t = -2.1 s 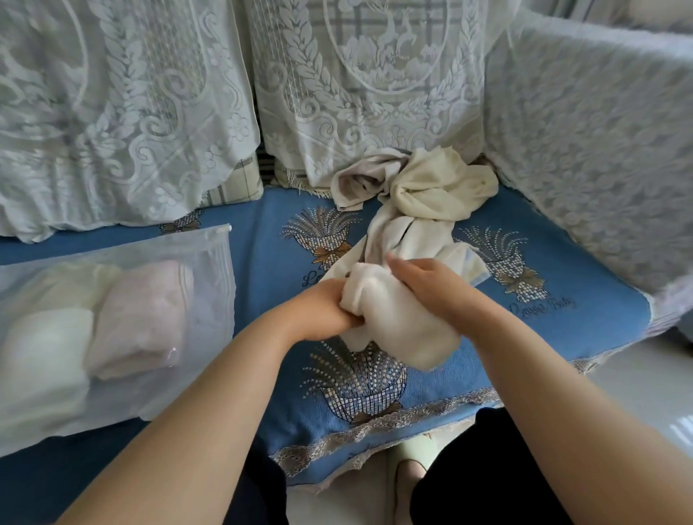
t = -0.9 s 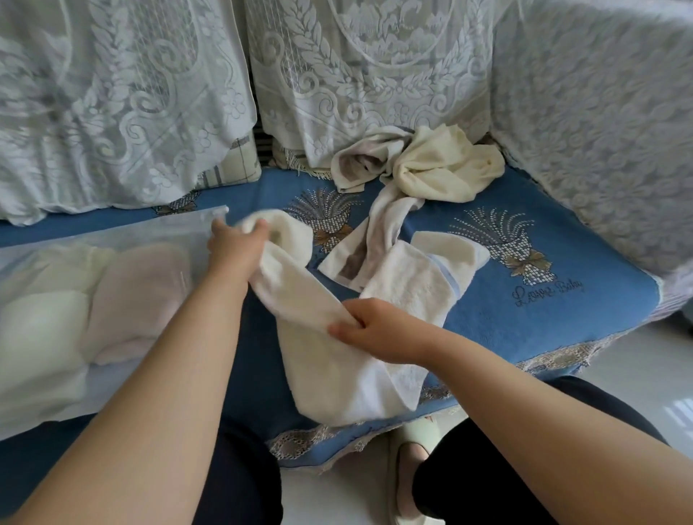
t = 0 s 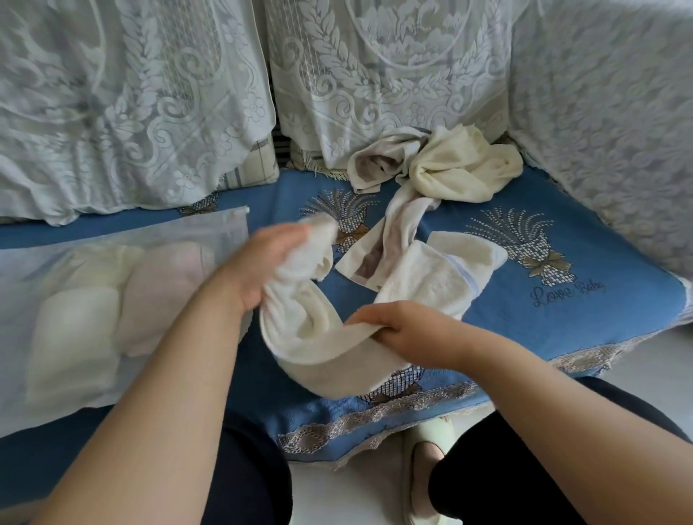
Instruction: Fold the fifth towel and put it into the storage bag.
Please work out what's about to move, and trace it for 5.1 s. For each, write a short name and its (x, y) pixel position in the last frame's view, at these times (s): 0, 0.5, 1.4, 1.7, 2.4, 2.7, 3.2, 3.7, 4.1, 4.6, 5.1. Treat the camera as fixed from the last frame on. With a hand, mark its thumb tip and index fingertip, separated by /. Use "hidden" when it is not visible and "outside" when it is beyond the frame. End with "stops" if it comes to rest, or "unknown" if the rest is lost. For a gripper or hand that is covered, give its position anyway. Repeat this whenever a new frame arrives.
white towel with blue stripes: (352, 352) (343, 329) (361, 354) (369, 350) (343, 321) (338, 351) (334, 355) (331, 356) (335, 354) (367, 319) (388, 307)
left hand: (313, 228)/(322, 239) (285, 333)/(265, 330) (305, 259)/(307, 266) (359, 263)/(381, 288) (294, 263)/(294, 259) (326, 264)/(339, 282) (323, 283)/(330, 271) (343, 274)/(338, 291) (337, 297)/(338, 297) (354, 331)/(329, 323) (204, 328)/(227, 306)
right hand: (372, 326)/(345, 331) (447, 298)/(449, 304) (402, 331)/(416, 342) (352, 307)/(348, 315) (396, 239)/(390, 250) (344, 287)/(337, 293) (344, 285)/(352, 300) (340, 296)/(346, 291) (346, 283)/(358, 277) (446, 201)/(444, 221) (622, 105)/(610, 135)

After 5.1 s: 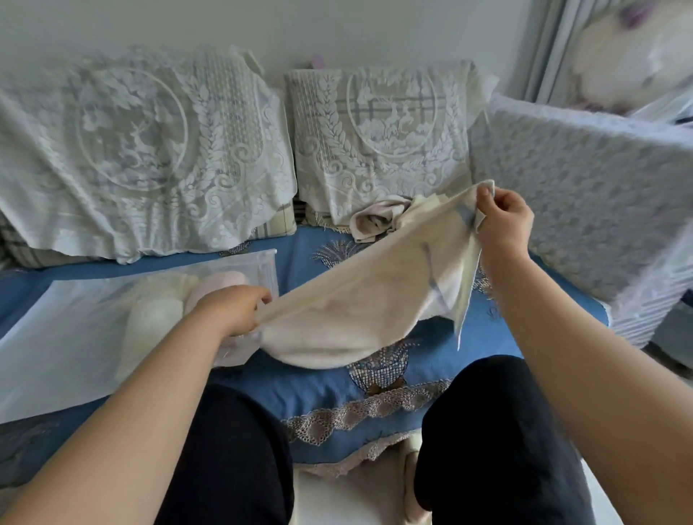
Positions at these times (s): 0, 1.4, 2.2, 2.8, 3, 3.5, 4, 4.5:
white towel with blue stripes: (374, 294) (384, 291) (391, 284) (383, 329) (381, 321) (377, 330) (380, 311) (385, 319)
left hand: (256, 314)/(270, 302) (253, 214)/(253, 215) (288, 286)/(284, 290) (286, 303)/(286, 314) (284, 293)/(274, 295) (285, 308)/(278, 311) (289, 272)/(283, 281) (307, 317)/(282, 295)
right hand: (482, 184)/(479, 198) (522, 194)/(511, 204) (527, 249)/(524, 260) (488, 279)/(491, 290) (483, 264)/(486, 276) (463, 270)/(471, 279) (463, 281)/(476, 287) (455, 284)/(475, 265)

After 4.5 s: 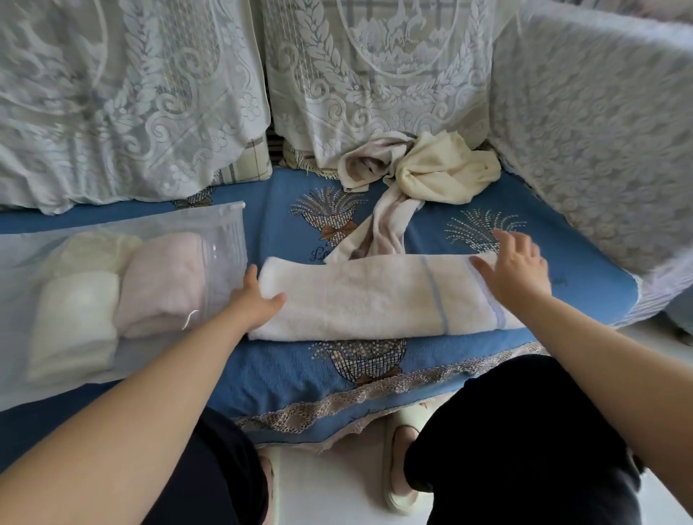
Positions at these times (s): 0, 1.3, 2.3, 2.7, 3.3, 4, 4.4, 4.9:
white towel with blue stripes: (381, 298) (407, 297) (394, 277) (419, 290) (365, 244) (279, 249) (247, 272) (204, 254)
translucent zip storage bag: (114, 301) (114, 301) (114, 301) (114, 301) (114, 301) (67, 309) (53, 309) (45, 306)
left hand: (283, 293)/(251, 264) (368, 289)/(334, 263) (350, 250)/(363, 263) (396, 274)/(389, 290) (347, 241)/(351, 237) (195, 280)/(176, 216) (160, 258)/(150, 230) (180, 268)/(163, 234)
right hand: (472, 256)/(498, 231) (409, 271)/(416, 274) (408, 260)/(393, 269) (440, 270)/(439, 274) (392, 224)/(374, 248) (286, 229)/(300, 229) (258, 264)/(284, 259) (208, 266)/(227, 250)

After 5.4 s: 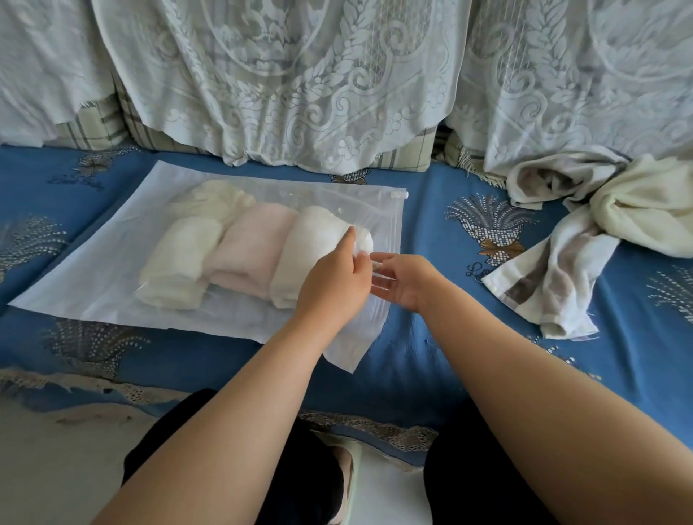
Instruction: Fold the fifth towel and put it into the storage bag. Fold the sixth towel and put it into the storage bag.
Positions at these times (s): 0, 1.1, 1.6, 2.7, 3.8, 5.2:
brown and white striped towel: (565, 240) (592, 236) (614, 304) (557, 317) (508, 345) (539, 358)
translucent zip storage bag: (233, 254) (268, 263) stops
left hand: (360, 249)/(350, 221) (490, 231)/(481, 252) (539, 273)/(542, 277) (545, 285)/(536, 288) (503, 316)/(480, 324) (556, 280)/(540, 285)
right hand: (382, 272)/(364, 262) (568, 291)/(570, 278) (536, 320)/(538, 339) (541, 269)/(534, 244) (492, 279)/(476, 262) (542, 284)/(523, 269)

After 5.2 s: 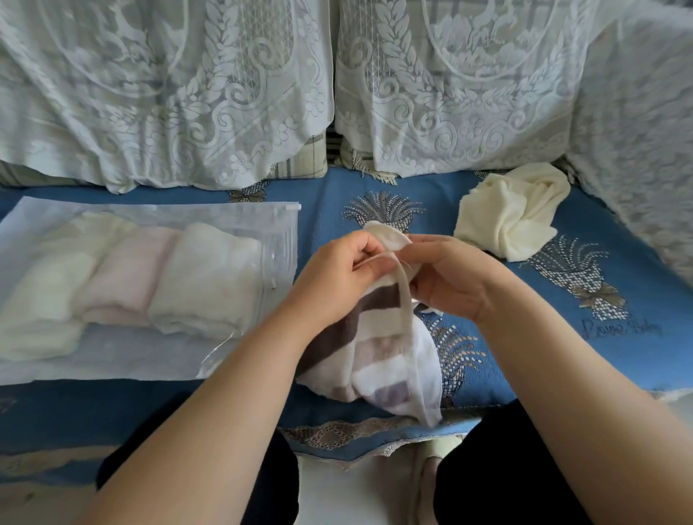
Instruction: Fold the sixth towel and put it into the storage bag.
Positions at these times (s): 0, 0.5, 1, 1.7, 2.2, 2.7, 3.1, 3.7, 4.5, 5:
brown and white striped towel: (377, 330) (379, 332) (379, 336) (420, 325) (428, 328) (500, 283) (450, 380) (503, 251) (453, 337) (442, 327)
left hand: (396, 259)/(387, 265) (394, 246)/(385, 249) (393, 241)/(368, 249) (365, 275)/(319, 292) (279, 189)/(201, 228) (301, 143)/(218, 189) (304, 192)/(247, 194) (342, 280)/(320, 280) (335, 286)/(320, 296) (338, 282)/(331, 285)
right hand: (389, 264)/(371, 253) (390, 245)/(389, 241) (383, 248)/(384, 249) (528, 239)/(528, 246) outside outside outside outside (585, 279)/(581, 285) (557, 269)/(558, 276)

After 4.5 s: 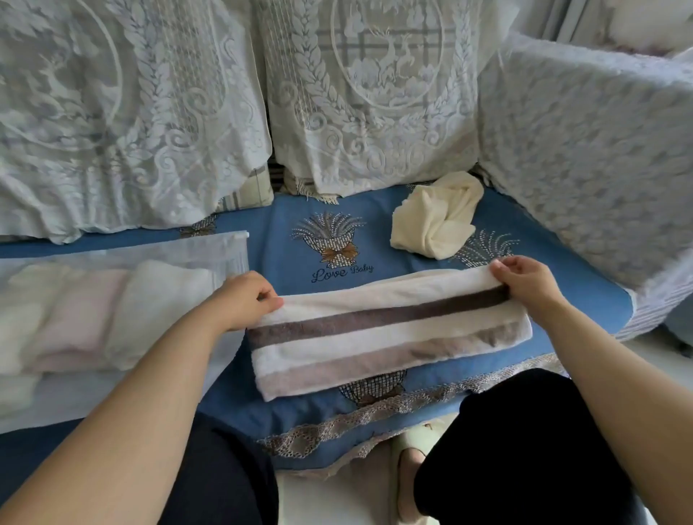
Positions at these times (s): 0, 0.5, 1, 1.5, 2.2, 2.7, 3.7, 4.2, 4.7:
brown and white striped towel: (392, 328) (386, 322) (388, 326) (395, 313) (403, 315) (433, 310) (406, 308) (450, 304) (419, 290)
left hand: (282, 298)/(270, 310) (289, 297)/(282, 300) (297, 315)/(259, 300) (290, 284)/(251, 273) (301, 301)/(282, 280) (394, 294)/(390, 262) (394, 285)/(357, 256) (445, 319)/(419, 274) (418, 281)/(412, 290)
right hand: (490, 262)/(489, 268) (474, 258)/(477, 264) (452, 274)/(487, 290) (507, 258)/(536, 265) (348, 334)/(347, 305) (409, 297)/(419, 295) (395, 259)/(376, 277) (459, 289)/(459, 291) (427, 284)/(428, 296)

